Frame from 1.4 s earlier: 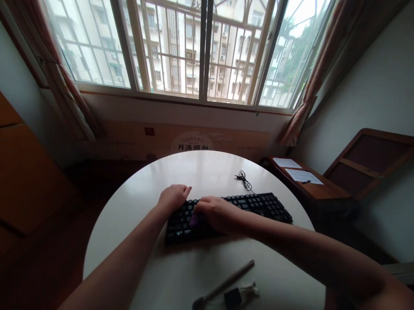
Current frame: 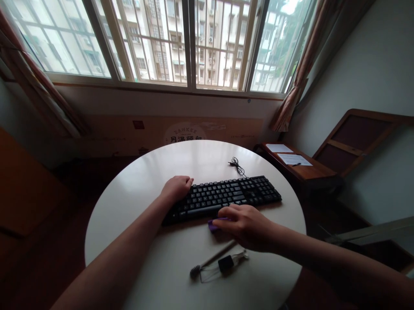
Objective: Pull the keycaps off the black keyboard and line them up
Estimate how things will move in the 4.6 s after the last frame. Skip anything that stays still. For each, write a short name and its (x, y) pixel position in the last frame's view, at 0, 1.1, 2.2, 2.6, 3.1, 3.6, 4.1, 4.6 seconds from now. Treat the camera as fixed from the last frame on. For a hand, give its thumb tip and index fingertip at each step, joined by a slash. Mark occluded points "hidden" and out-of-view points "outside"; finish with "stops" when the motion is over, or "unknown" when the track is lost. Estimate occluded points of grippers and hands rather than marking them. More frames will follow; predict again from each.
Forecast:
black keyboard: (221, 198) (226, 195) (230, 203) (229, 213) (226, 214) (225, 214) (223, 214) (220, 212)
purple cloth: (217, 226) (229, 223) (227, 250) (233, 251) stops
wire keycap puller with black handle: (226, 264) (259, 215) (245, 265) hidden hidden hidden hidden (260, 172)
bundled black keyboard cable: (237, 166) (237, 166) (237, 166) (237, 166) (251, 174) (267, 181) (272, 184) (268, 184)
left hand: (193, 179)/(190, 187) (212, 197)/(211, 183) (214, 207)/(213, 188) (212, 218)/(213, 197) (211, 221)/(213, 197) (212, 219)/(213, 197) (205, 205)/(200, 202) (200, 191)/(193, 197)
right hand: (224, 230)/(214, 227) (252, 216)/(247, 218) (240, 257)/(240, 261) (254, 190)/(244, 187) (259, 175)/(248, 174) (273, 180)/(265, 181) (255, 185)/(254, 185) (255, 179)/(252, 180)

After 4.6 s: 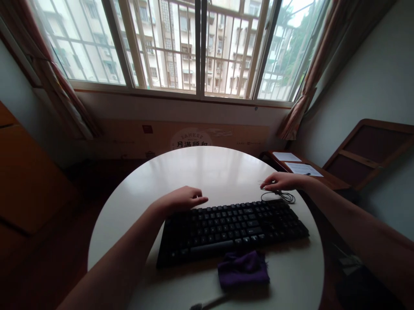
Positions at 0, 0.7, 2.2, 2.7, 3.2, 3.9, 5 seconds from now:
wire keycap puller with black handle: (270, 183) hidden (219, 184) (194, 190) (185, 191) (177, 197) (192, 185)
bundled black keyboard cable: (279, 196) (260, 188) (285, 201) stops
left hand: (208, 200)/(199, 205) (196, 209)/(189, 207) (186, 201)/(173, 213) (186, 191)/(176, 202) (181, 182)/(176, 191) (177, 177)/(176, 189) (185, 180)/(184, 188)
right hand: (264, 190)/(261, 190) (260, 185)/(253, 188) (212, 172)/(207, 188) (190, 180)/(188, 187) (176, 193)/(179, 194) (170, 202)/(172, 205) (188, 181)/(188, 186)

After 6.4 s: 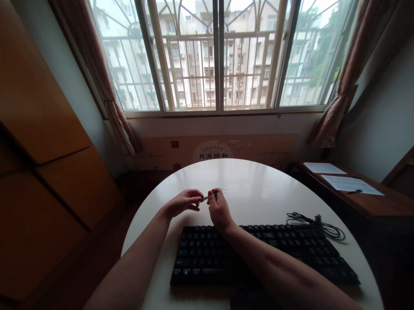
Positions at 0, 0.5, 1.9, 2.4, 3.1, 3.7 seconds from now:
wire keycap puller with black handle: (213, 195) (216, 195) (212, 197) (212, 197) (205, 203) (201, 210)
black keycap: (201, 200) (202, 196) (192, 184) stops
left hand: (203, 200)/(203, 199) (206, 195)/(204, 195) (191, 187)/(193, 182) (191, 186)/(193, 182) (180, 179)/(183, 186) (199, 216)/(190, 214)
right hand: (210, 191)/(210, 195) (215, 189)/(214, 193) (211, 190)/(210, 196) (208, 190)/(209, 196) (201, 198)/(203, 204) (194, 213)/(195, 216)

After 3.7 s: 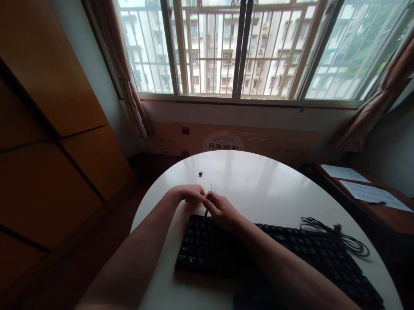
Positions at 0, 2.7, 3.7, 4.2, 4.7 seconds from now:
wire keycap puller with black handle: (210, 201) hidden (271, 201) stops
black keycap: hidden (210, 194) (196, 161) (205, 172) (203, 173)
left hand: (206, 205)/(197, 202) (211, 197)/(214, 195) (199, 164)/(198, 161) (205, 172)/(209, 172) (204, 175)/(208, 174)

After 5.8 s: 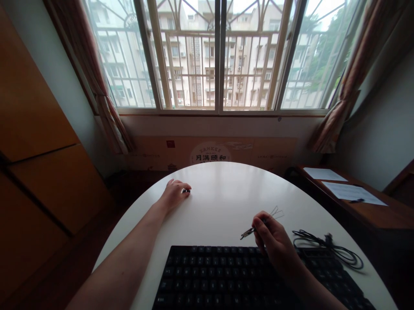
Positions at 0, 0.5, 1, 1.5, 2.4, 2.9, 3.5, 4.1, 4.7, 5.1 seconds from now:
wire keycap puller with black handle: (260, 224) (260, 226) (260, 226) (259, 226) (258, 226) (259, 226) (260, 226) (210, 233) (205, 234) (206, 234)
left hand: (189, 193)/(191, 190) (188, 194)/(191, 187) (185, 193)/(188, 189) (189, 194)/(192, 191) (186, 194)/(187, 190) (191, 194)/(192, 191) (192, 194)/(192, 188) (212, 204)/(209, 216) (217, 216)/(208, 226) (216, 215)/(208, 225)
right hand: (254, 219)/(255, 231) (252, 221)/(254, 233) (252, 221)/(254, 233) (252, 222)/(254, 234) (251, 223)/(254, 234) (252, 223)/(253, 235) (252, 224)/(253, 234) (203, 233)/(206, 238) (198, 240)/(199, 243) (198, 242)/(201, 243)

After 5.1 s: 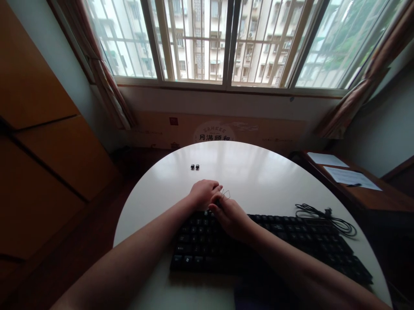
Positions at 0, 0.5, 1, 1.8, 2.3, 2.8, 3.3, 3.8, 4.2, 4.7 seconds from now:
wire keycap puller with black handle: (217, 201) (236, 185) (243, 184) (243, 182) (242, 184) (242, 185) (242, 185) (242, 185) (242, 186) (230, 193)
black keycap: hidden (226, 196) (238, 191) (207, 152) (205, 164) stops
left hand: (223, 187)/(215, 195) (222, 183)/(221, 190) (231, 194)/(232, 190) (204, 156)/(205, 154) (202, 167)/(205, 166) (201, 167)/(203, 165) (200, 167)/(201, 165) (200, 167)/(201, 165) (201, 167)/(202, 159) (228, 186)/(222, 190)
right hand: (210, 207)/(212, 208) (232, 181)/(231, 188) (237, 184)/(238, 187) (238, 181)/(240, 186) (234, 185)/(237, 189) (234, 186)/(237, 189) (234, 187)/(237, 191) (234, 187)/(237, 191) (234, 187)/(238, 190) (224, 197)/(226, 200)

